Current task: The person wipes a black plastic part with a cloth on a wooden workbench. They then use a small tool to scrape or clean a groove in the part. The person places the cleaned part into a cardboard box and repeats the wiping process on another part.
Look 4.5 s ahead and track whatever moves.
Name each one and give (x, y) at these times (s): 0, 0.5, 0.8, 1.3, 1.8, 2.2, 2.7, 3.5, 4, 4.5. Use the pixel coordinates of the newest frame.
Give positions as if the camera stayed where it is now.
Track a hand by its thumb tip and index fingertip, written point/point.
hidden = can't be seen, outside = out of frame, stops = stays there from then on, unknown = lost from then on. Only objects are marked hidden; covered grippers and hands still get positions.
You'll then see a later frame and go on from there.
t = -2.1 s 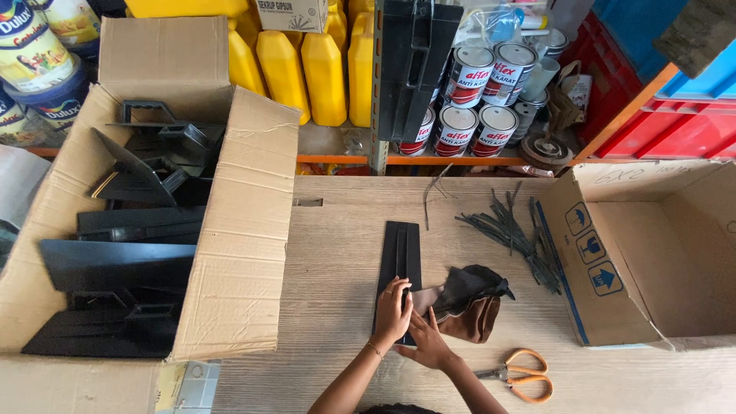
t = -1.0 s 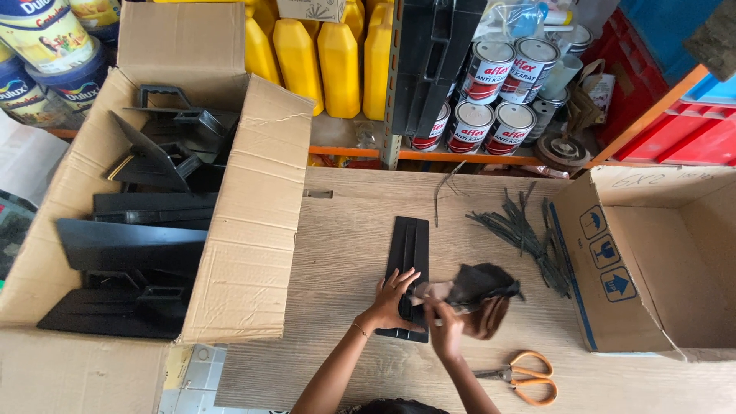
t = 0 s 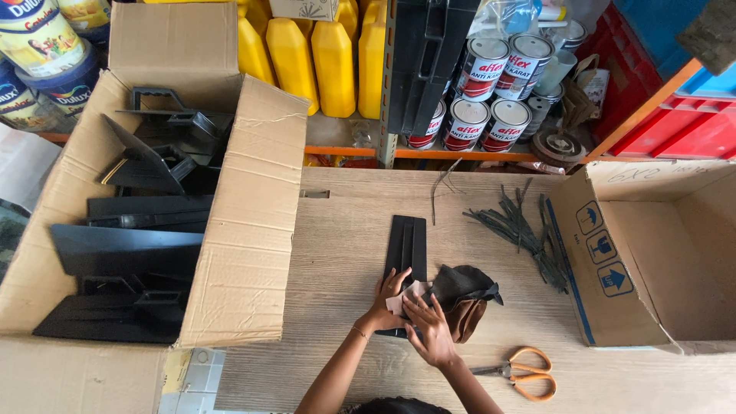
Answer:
black and brown cloth: (459, 298) (461, 293) (465, 287) (459, 266) (465, 280) (459, 275) (454, 271) (479, 297) (463, 279) (478, 326)
right hand: (406, 325)/(402, 304) (411, 288)/(401, 275) (412, 279)/(406, 274) (406, 236)/(406, 227) (407, 276)/(404, 270) (400, 248)/(406, 238) (398, 235)/(406, 220) (419, 287)/(413, 269) (406, 241)/(416, 222) (414, 327)/(413, 299)

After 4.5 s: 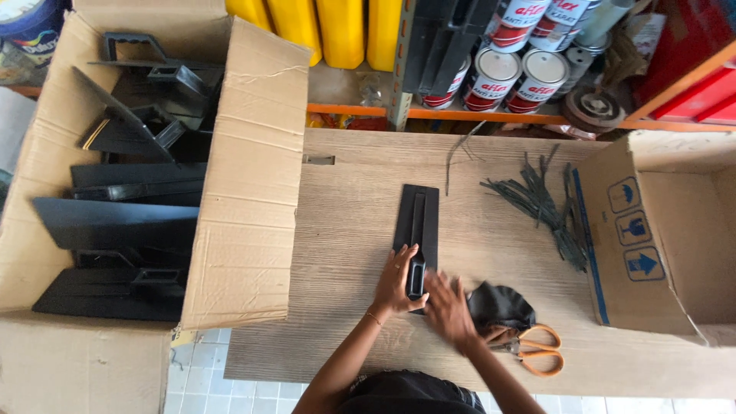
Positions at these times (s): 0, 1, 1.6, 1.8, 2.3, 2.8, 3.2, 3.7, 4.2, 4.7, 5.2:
black plastic trowel: (415, 248) (421, 271) (427, 277) (428, 271) (426, 269) (412, 269) stops
black and brown cloth: (492, 313) (496, 297) (500, 314) (503, 318) (508, 328) (500, 327) (494, 307) (482, 270) (501, 309) (499, 280) (494, 310)
left hand: (430, 295)/(415, 249) (409, 321)/(421, 268) (385, 287)/(415, 260) (390, 259)/(413, 245) (432, 270)/(391, 230) (436, 231)/(418, 205) (432, 227)/(422, 205) (430, 228)/(415, 205) (433, 232)/(436, 213) (444, 233)/(434, 210) (441, 257)/(435, 212)
right hand: (423, 307)/(423, 278) (447, 251)/(455, 232) (427, 282)/(431, 257) (441, 284)/(444, 260) (458, 295)/(465, 273) (424, 333)/(426, 301) (421, 283)/(420, 259) (418, 246)/(417, 216) (423, 308)/(424, 277) (429, 255)/(433, 230) (420, 342)/(412, 309)

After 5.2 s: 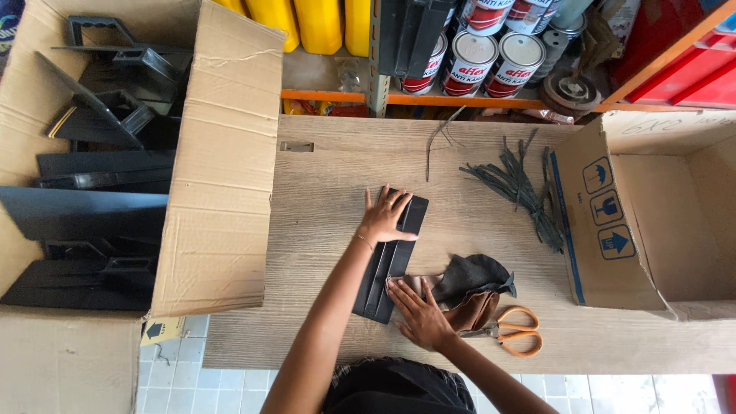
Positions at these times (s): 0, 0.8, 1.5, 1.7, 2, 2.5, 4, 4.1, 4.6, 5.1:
black and brown cloth: (467, 290) (474, 292) (466, 264) (464, 256) (470, 274) (470, 288) (474, 301) (474, 302) (476, 287) (482, 295)
left hand: (416, 240)/(411, 196) (407, 243)/(398, 194) (403, 242)/(397, 196) (402, 242)/(396, 195) (404, 242)/(397, 193) (405, 241)/(396, 193) (406, 241)/(397, 195) (405, 242)/(396, 196) (398, 238)/(395, 197) (395, 229)/(396, 197)
right hand: (395, 324)/(386, 291) (392, 305)/(395, 271) (403, 232)/(403, 207) (401, 223)/(401, 198) (395, 276)/(396, 248) (403, 298)/(393, 287) (386, 313)/(397, 279) (390, 331)/(395, 295) (392, 272)/(398, 245) (402, 303)/(395, 280)

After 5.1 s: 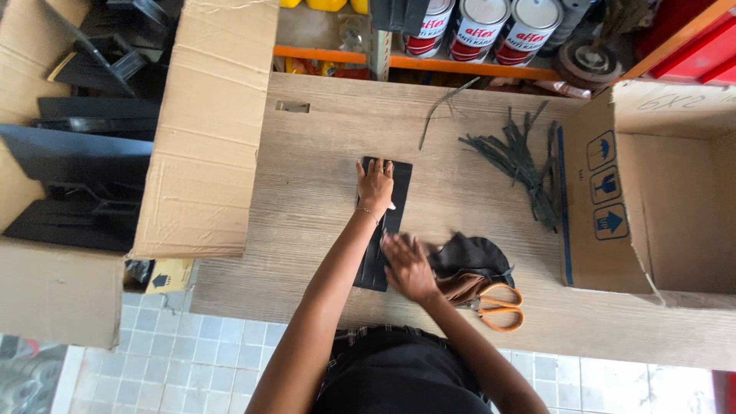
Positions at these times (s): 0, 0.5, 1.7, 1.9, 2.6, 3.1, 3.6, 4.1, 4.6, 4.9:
black plastic trowel: (375, 223) (382, 222) stops
black and brown cloth: (466, 266) (466, 270) (465, 262) (461, 256) (446, 257) (445, 253) (462, 260) (469, 264) (472, 246) (465, 231)
left hand: (387, 195)/(391, 163) (399, 204)/(395, 161) stops
right hand: (385, 268)/(380, 244) (381, 292)/(381, 258) (385, 257)/(386, 228) (379, 248)/(388, 217) (368, 270)/(364, 263) (361, 264)/(364, 238) (388, 274)/(380, 254) (387, 284)/(391, 251) (407, 220)/(404, 194) (411, 192)/(411, 168)

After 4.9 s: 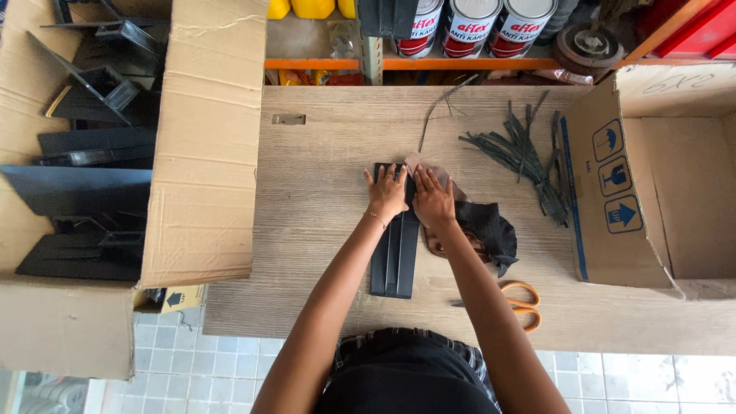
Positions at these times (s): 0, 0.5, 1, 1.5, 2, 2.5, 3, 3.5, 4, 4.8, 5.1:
black plastic trowel: (394, 230) (385, 222) (381, 222) (384, 216) (383, 217) (381, 216) (379, 216) (388, 225) (396, 231) (394, 223) (394, 220)
black and brown cloth: (475, 231) (486, 257) (505, 261) (513, 265) (514, 265) (513, 250) (512, 253) (505, 263) (492, 257) (484, 227) (474, 201)
left hand: (407, 209)/(404, 167) (405, 204)/(424, 183) (406, 207)/(431, 193) (402, 232)/(439, 224) (445, 217)/(431, 200) (439, 210)/(432, 180) (435, 227)/(433, 190) (419, 273)/(450, 236) (430, 241)/(423, 209) (434, 238)/(412, 204) (433, 237)/(412, 202)
right hand: (416, 196)/(414, 170) (412, 265)/(410, 234) (432, 242)/(442, 214) (440, 261)/(443, 234) (445, 259)/(448, 229) (444, 224)/(440, 199) (445, 242)/(436, 219) (435, 292)/(425, 269) (425, 303)/(417, 281) (411, 223)/(403, 200) (404, 185)/(402, 159)

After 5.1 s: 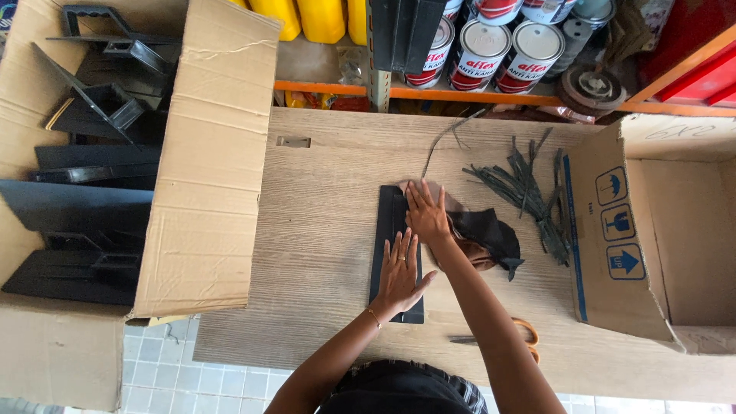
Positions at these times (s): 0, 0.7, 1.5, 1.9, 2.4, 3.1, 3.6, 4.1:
black and brown cloth: (477, 235) (483, 264) (475, 236) (476, 243) (475, 237) (473, 236) (470, 228) (470, 228)
left hand: (437, 274)/(417, 236) (417, 256)/(392, 235) (410, 251)/(389, 234) stops
right hand: (407, 213)/(406, 188) (413, 296)/(407, 275) (405, 237)/(394, 215) (404, 251)/(394, 233) (411, 240)/(395, 216) (409, 230)/(396, 206) (405, 224)/(398, 192) (410, 215)/(397, 190)

